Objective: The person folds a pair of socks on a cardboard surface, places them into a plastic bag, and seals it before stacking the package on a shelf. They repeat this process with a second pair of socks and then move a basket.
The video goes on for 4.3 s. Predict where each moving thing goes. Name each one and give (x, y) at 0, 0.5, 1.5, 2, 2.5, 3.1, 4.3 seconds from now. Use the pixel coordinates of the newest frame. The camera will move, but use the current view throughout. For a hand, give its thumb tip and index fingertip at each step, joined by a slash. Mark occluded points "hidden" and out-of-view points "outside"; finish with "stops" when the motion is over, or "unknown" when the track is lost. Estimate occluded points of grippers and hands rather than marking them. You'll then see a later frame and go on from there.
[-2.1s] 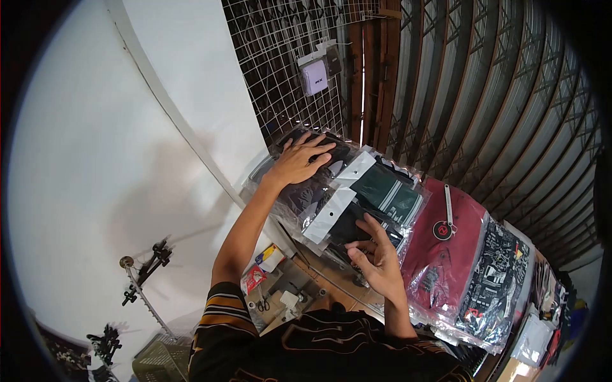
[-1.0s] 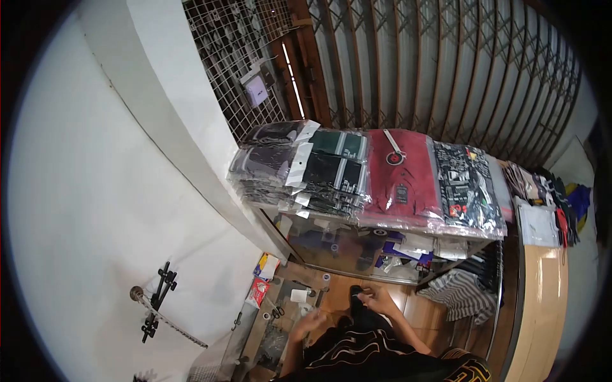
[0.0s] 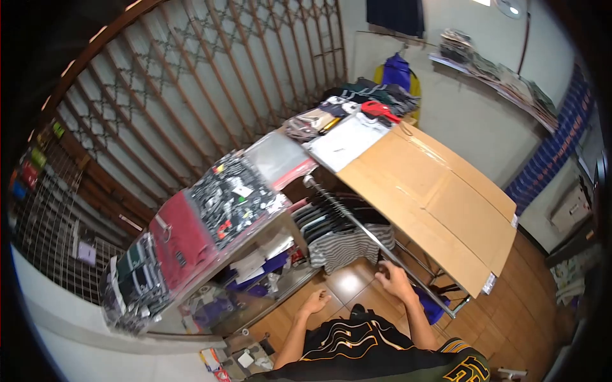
black and grey striped socks: hidden hidden (368, 83) (361, 90) (360, 90) (365, 80) (463, 164)
left hand: (331, 296)/(325, 290) (372, 236)/(370, 228) (406, 108)/(405, 103) (385, 112)/(377, 105) (379, 109)/(374, 108) (365, 63)/(364, 63) (422, 112)/(417, 106)
right hand: (377, 275)/(381, 263) (441, 239)/(455, 232) (445, 194)/(460, 189) (445, 195)/(460, 192) (445, 194)/(460, 192) (446, 194)/(461, 190) (483, 232)/(488, 231)

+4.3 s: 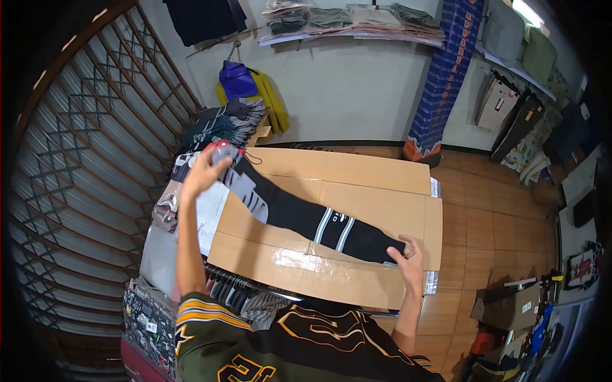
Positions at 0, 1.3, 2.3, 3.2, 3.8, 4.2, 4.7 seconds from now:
black and grey striped socks: (304, 218) (313, 226) (320, 224) (312, 231) (306, 230) (308, 229) (331, 233)
left hand: (231, 161)/(226, 153) (296, 230)/(284, 213) (344, 245)/(343, 230) (355, 240)/(357, 220) (279, 228)/(256, 216) (282, 219)/(252, 210) (323, 251)/(321, 229)
right hand: (389, 251)/(398, 240) (371, 245)/(396, 222) (378, 233)/(401, 224) (356, 223)/(376, 209) (342, 222)/(355, 207) (334, 235)/(356, 212) (338, 251)/(363, 219)

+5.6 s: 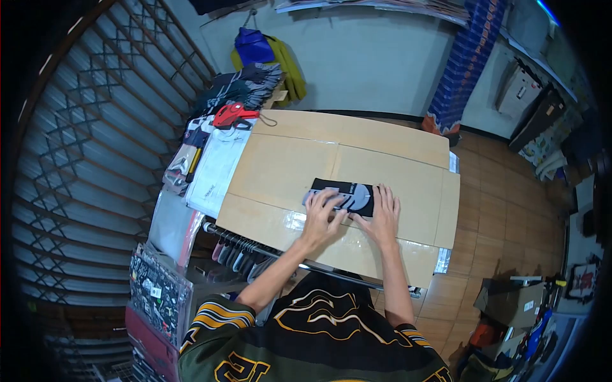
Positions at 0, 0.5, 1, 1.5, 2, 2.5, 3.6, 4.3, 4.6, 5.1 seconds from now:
black and grey striped socks: (343, 197) (345, 192) (345, 192) (345, 192) (345, 192) (345, 192) (345, 192) (345, 192) (339, 194) (366, 200)
clear plastic bag with white header: hidden hidden hidden (223, 298) (224, 307) (266, 336) (267, 314) (280, 267) (263, 222) (284, 197)
left hand: (343, 212)/(342, 199) (275, 286)/(272, 279) (234, 327)/(232, 324) (219, 307)/(225, 306) (228, 318)/(230, 317) (258, 346)/(260, 337) (229, 329)/(235, 324) (250, 284)/(246, 277) (256, 253)/(250, 249) (310, 226)/(304, 210)
right hand: (353, 216)/(378, 186) (354, 231)/(388, 216) (298, 288)/(310, 266) (294, 326)/(299, 311) (282, 336)/(284, 321) (259, 333)/(258, 328) (315, 297)/(307, 291) (321, 214)/(317, 201) (338, 214)/(333, 189) (362, 218)/(369, 196)

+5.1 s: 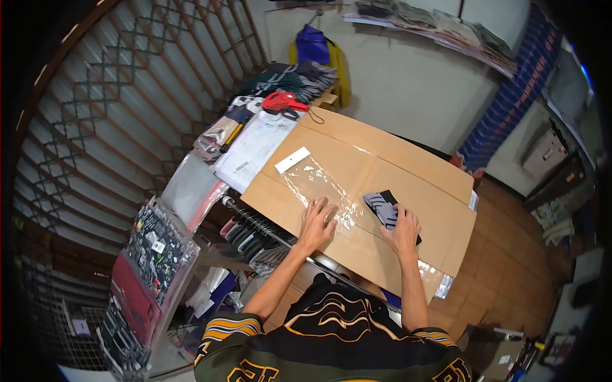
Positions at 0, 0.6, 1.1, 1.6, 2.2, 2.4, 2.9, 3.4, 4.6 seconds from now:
black and grey striped socks: (389, 214) (385, 235) (386, 223) (376, 222) (363, 206) (363, 202) (355, 197) (364, 215) (358, 176)
clear plastic bag with white header: (318, 189) (348, 180) (345, 176) (344, 167) (339, 166) (339, 168) (339, 165) (365, 177) (353, 174)
left hand: (334, 223)/(333, 207) (359, 212)/(362, 201) (353, 209)/(355, 201) (348, 201)/(348, 198) (347, 203)/(347, 196) (344, 202)/(331, 185) (344, 206)/(331, 185) (347, 220)/(340, 189) (343, 221)/(339, 191)
right hand: (384, 228)/(395, 209) (387, 248)/(393, 227) (382, 236)/(393, 216) (367, 233)/(379, 213) (357, 218)/(368, 195) (355, 221)/(372, 198) (352, 224)/(364, 200) (354, 247)/(366, 226) (348, 219)/(353, 197)

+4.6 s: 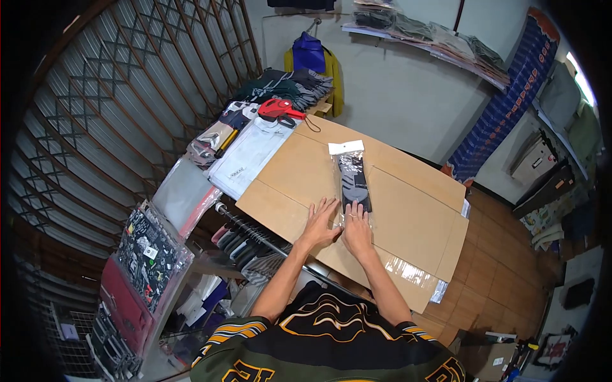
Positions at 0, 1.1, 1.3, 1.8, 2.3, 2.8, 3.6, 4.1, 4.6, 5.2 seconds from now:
black and grey striped socks: (354, 184) (354, 187) (356, 188) (358, 192) (357, 190) (357, 193) (359, 205) (369, 244) (358, 240) (357, 238)
clear plastic bag with white header: (351, 182) (353, 184) (356, 186) (357, 188) (356, 185) (356, 187) (358, 200) (369, 250) (358, 247) (359, 244)
left hand: (340, 229)/(336, 200) (339, 214)/(333, 203) (337, 215)/(337, 209) (340, 220)/(339, 219) (338, 209)/(332, 217) (336, 219)/(342, 210) (342, 226)/(345, 218) (352, 212)/(348, 205) (339, 217)/(335, 215) (324, 210)/(316, 207)
right hand: (344, 227)/(350, 205) (375, 214)/(376, 211) (377, 215)/(373, 213) (371, 222)/(373, 220) (371, 211)/(374, 218) (372, 210)/(376, 220) (368, 229)/(372, 218) (373, 205)/(380, 195) (345, 240)/(354, 220) (340, 238)/(346, 217)

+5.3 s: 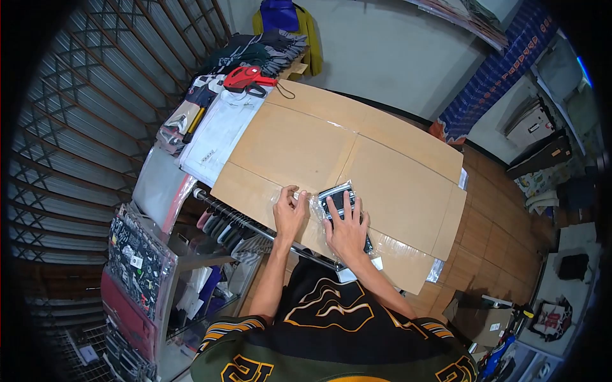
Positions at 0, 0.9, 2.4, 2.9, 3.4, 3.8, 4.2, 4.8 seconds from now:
black and grey striped socks: (344, 221) (345, 221) (301, 249) (219, 366) outside outside outside (111, 357)
clear plastic bag with white header: (346, 227) (348, 228) (308, 253) (221, 367) outside outside outside (111, 360)
left hand: (304, 192)/(297, 188) (311, 185)/(307, 179) (281, 248)/(280, 240) (213, 363)/(208, 356) outside outside outside (112, 374)/(106, 373)
right hand: (325, 221)/(329, 199) (326, 223)/(330, 200) (293, 250)/(299, 222) (214, 363)/(182, 340) outside outside (125, 365)/(125, 365) (110, 348)/(104, 332)

